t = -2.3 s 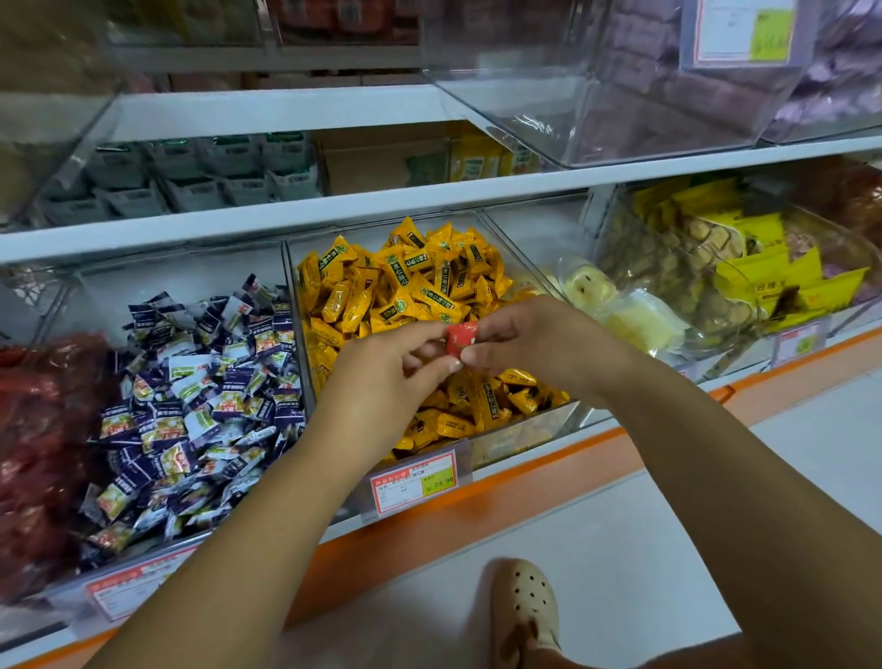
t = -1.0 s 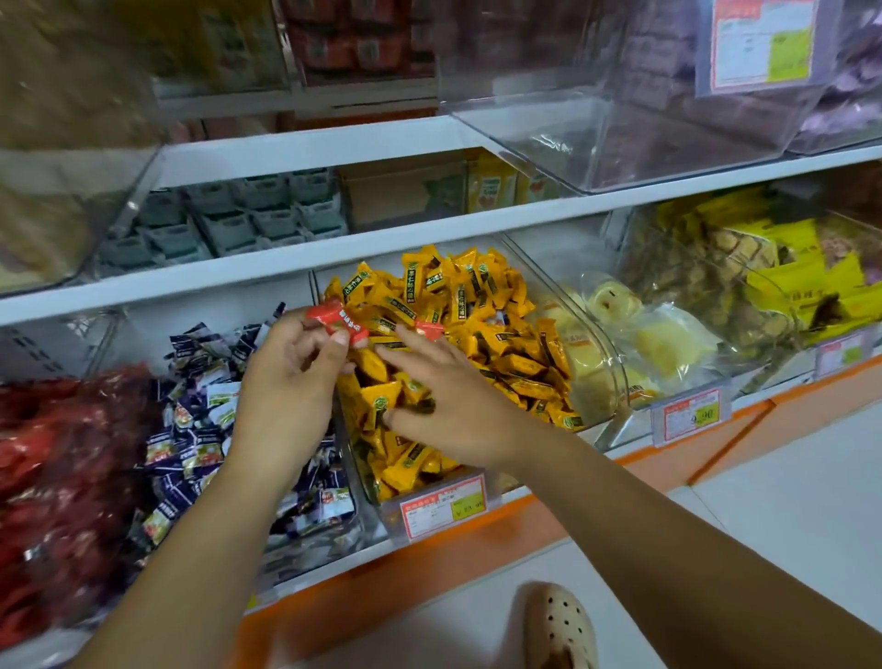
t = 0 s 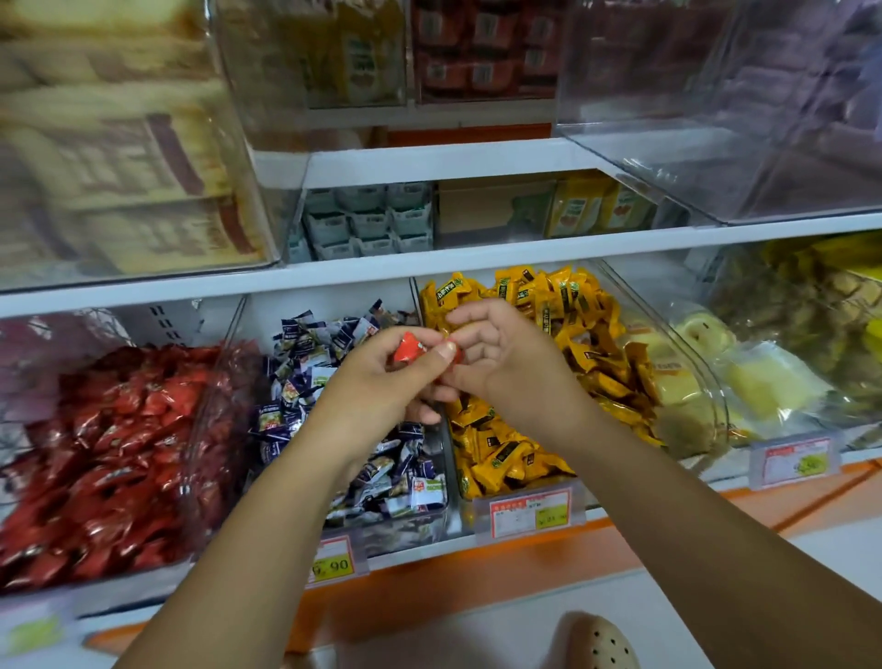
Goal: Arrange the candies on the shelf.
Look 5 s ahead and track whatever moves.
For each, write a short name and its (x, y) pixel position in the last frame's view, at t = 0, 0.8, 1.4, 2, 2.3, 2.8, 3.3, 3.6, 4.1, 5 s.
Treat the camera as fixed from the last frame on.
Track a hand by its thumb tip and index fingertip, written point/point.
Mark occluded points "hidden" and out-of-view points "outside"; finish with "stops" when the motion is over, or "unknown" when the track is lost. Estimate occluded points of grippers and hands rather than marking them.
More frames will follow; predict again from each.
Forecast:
red wrapped candy: (408, 348) (419, 355) (325, 350) hidden hidden hidden hidden hidden hidden hidden
red wrapped candy: hidden (389, 355) (286, 354) hidden hidden hidden hidden hidden hidden hidden
navy and white wrapped candy: hidden (575, 336) (458, 312) hidden hidden hidden hidden hidden hidden hidden
left hand: (447, 350)/(449, 342) (416, 355)/(432, 350) (324, 348)/(328, 340) (175, 375)/(155, 318) (394, 388)/(385, 319) (455, 380)/(431, 318) (453, 385)/(432, 320) (456, 385)/(437, 315) (456, 387)/(442, 325) (429, 362)/(445, 347)
right hand: (437, 374)/(444, 321) (576, 347)/(575, 354) (455, 321)/(451, 322) (394, 344)/(375, 329) (449, 376)/(451, 325) (517, 380)/(522, 343) (495, 380)/(484, 362) (496, 369)/(486, 365) (467, 430)/(456, 415) (465, 433)/(454, 414)

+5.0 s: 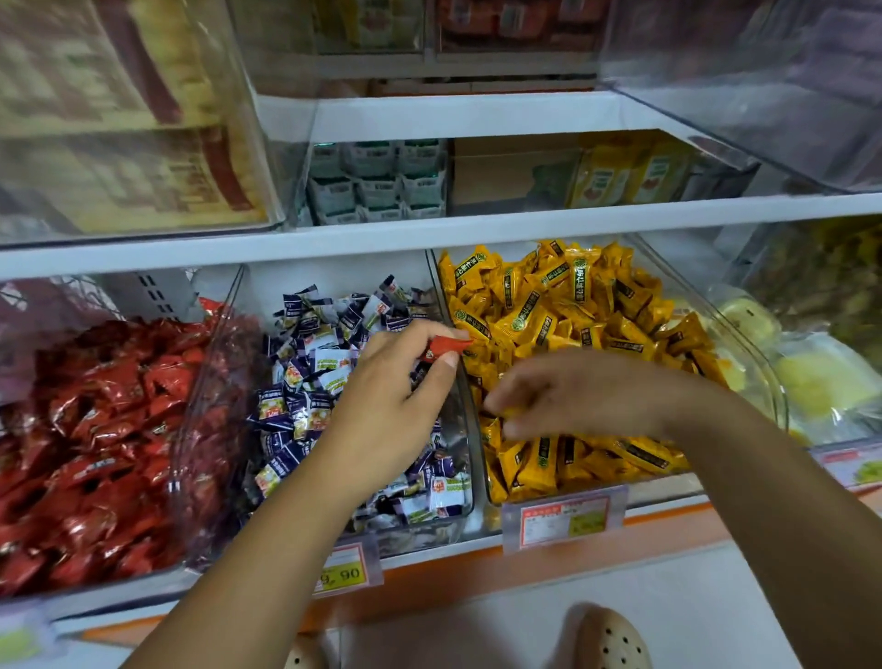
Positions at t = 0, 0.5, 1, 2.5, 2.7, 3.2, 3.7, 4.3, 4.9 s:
red wrapped candy: (446, 346) (452, 359) (448, 360) (384, 298) (392, 299) hidden hidden hidden hidden
red wrapped candy: hidden hidden hidden (427, 311) (418, 340) (436, 357) (444, 362) stops
left hand: (455, 350)/(473, 333) (487, 392)/(485, 339) (491, 391)/(485, 345) (433, 321)/(433, 311) (434, 310)/(427, 312) (479, 347)/(486, 330) (477, 362)/(495, 339) (488, 359)/(495, 339) (487, 363)/(491, 337)
right hand: (494, 431)/(479, 408) (502, 415)/(475, 376) (498, 394)/(486, 359) (493, 493)/(464, 448) (486, 456)/(471, 409) (509, 401)/(495, 363) (490, 453)/(464, 392) (516, 427)/(479, 383) (508, 459)/(495, 459)

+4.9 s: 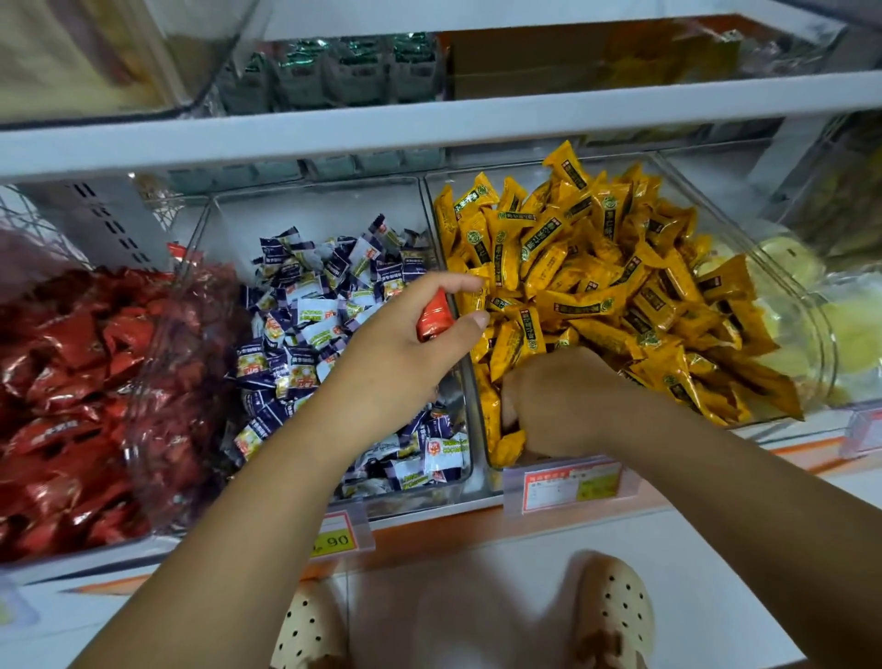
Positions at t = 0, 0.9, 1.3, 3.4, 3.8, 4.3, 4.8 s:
red wrapped candy: (434, 316) (117, 310) hidden hidden hidden hidden hidden
red wrapped candy: hidden hidden hidden (655, 334) (653, 328) (651, 321) (649, 314)
navy and white wrapped candy: hidden hidden hidden hidden (631, 313) (620, 297) (608, 279)
left hand: (486, 311)/(492, 281) (187, 297)/(186, 261) (132, 318)/(56, 239) (659, 407)/(632, 399) (606, 408)/(613, 384) (681, 328)/(666, 309) (632, 279)/(615, 286)
right hand: (510, 418)/(496, 417) (410, 302)/(389, 271) (445, 302)/(411, 289) (692, 343)/(663, 340) (665, 338)/(671, 297) (646, 336)/(643, 306) (643, 319)/(636, 299)

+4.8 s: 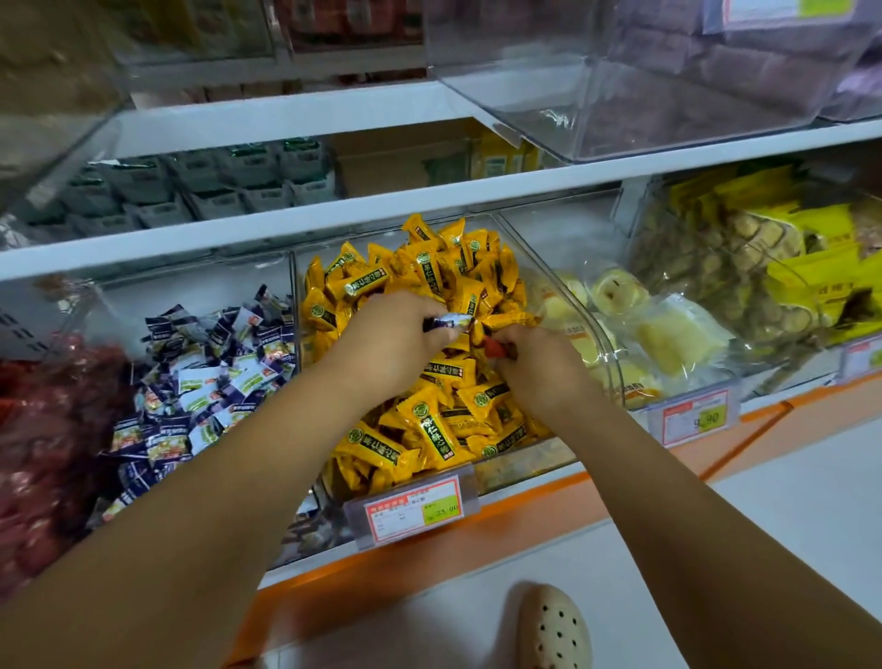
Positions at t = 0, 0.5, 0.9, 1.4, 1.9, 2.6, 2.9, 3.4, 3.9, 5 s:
red wrapped candy: (499, 348) (448, 327) (279, 342) hidden hidden hidden hidden hidden hidden hidden
navy and white wrapped candy: (448, 323) (357, 329) (160, 380) hidden hidden hidden hidden hidden hidden hidden
left hand: (458, 322)/(453, 328) (364, 332)/(373, 317) (188, 382)/(179, 331) outside (56, 393)/(86, 338) (360, 366)/(339, 291) (370, 317)/(378, 270) (462, 315)/(471, 324) (431, 314)/(444, 305) (439, 336)/(453, 314)
right hand: (492, 352)/(489, 336) (431, 340)/(428, 309) (273, 356)/(247, 327) (101, 375)/(84, 327) (320, 309)/(290, 302) (470, 285)/(496, 265) (405, 308)/(427, 275) (503, 310)/(486, 304) (454, 331)/(476, 297) (485, 352)/(489, 290)

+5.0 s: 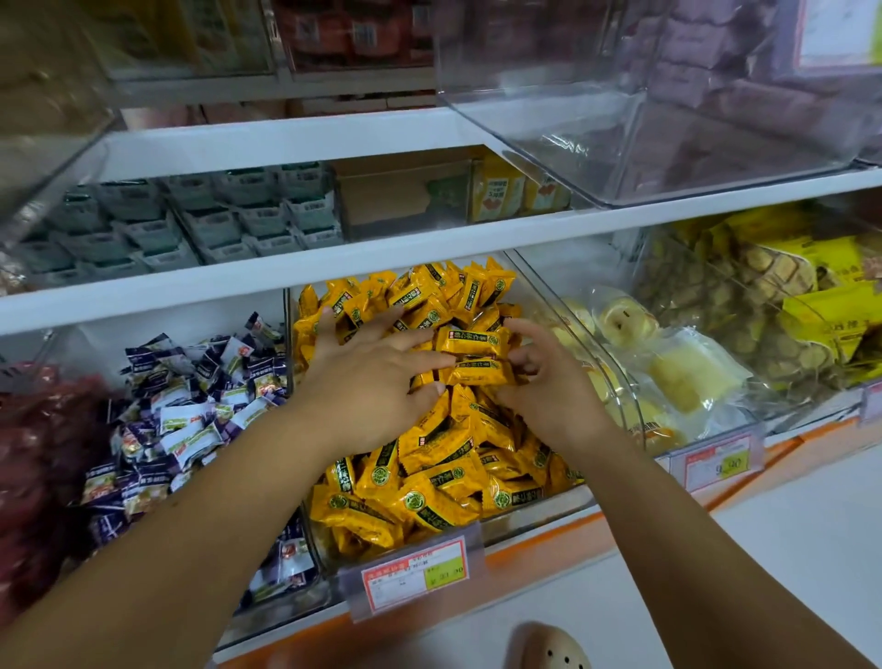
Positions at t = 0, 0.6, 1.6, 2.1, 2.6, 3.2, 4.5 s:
red wrapped candy: hidden (522, 365) (367, 338) (348, 328) (248, 366) outside hidden
navy and white wrapped candy: hidden (453, 331) (461, 331) (465, 330) (465, 347) hidden hidden
left hand: (447, 375)/(461, 348) (450, 387)/(462, 362) (370, 343)/(376, 316) (351, 332)/(355, 315) (254, 375)/(259, 355) outside (320, 425)/(277, 335)
right hand: (493, 389)/(498, 323) (486, 377)/(504, 297) (469, 326)/(460, 323) (478, 310)/(473, 312) (460, 354)/(449, 333) (232, 365)/(220, 334) (310, 375)/(305, 337)

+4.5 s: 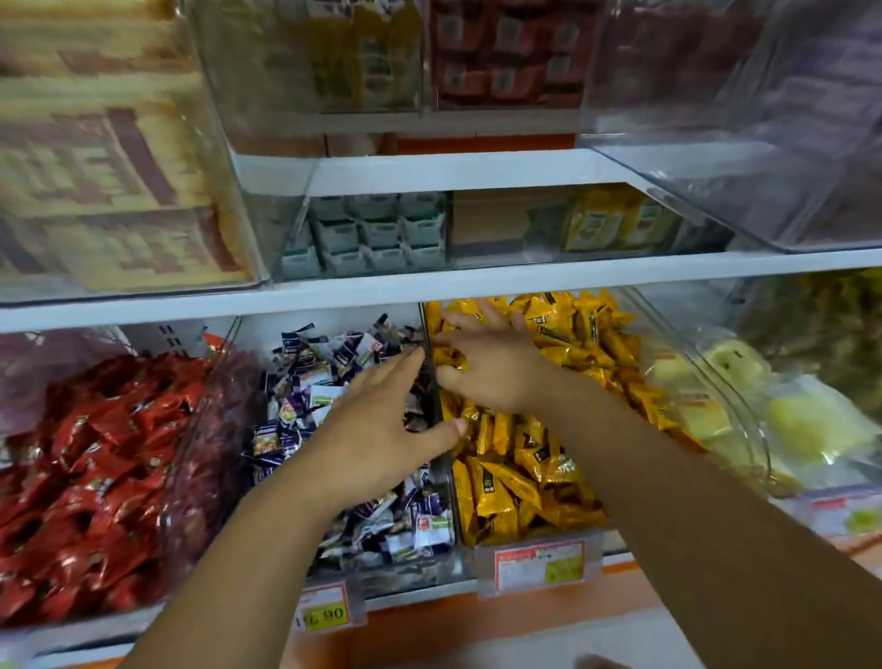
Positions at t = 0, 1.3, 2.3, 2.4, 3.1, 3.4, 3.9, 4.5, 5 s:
red wrapped candy: hidden hidden (469, 351) (459, 354) (436, 371) (437, 371) (423, 357) (409, 330) (109, 386)
red wrapped candy: hidden hidden hidden hidden (514, 330) (498, 325) (494, 329) (437, 326) hidden
left hand: (465, 416)/(425, 335) (463, 443)/(448, 352) (482, 370)/(482, 335) (464, 361)/(474, 344) (446, 377)/(447, 371) (445, 376)/(450, 369) (447, 373)/(430, 357) (432, 337)/(422, 347) (130, 394)/(133, 363)
right hand: (439, 374)/(431, 340) (531, 401)/(502, 375) (479, 354)/(469, 340) (481, 346)/(471, 340) (498, 370)/(480, 369) (522, 330)/(501, 322) (509, 334)/(491, 330) (480, 350)/(462, 322) (495, 369)/(483, 358)

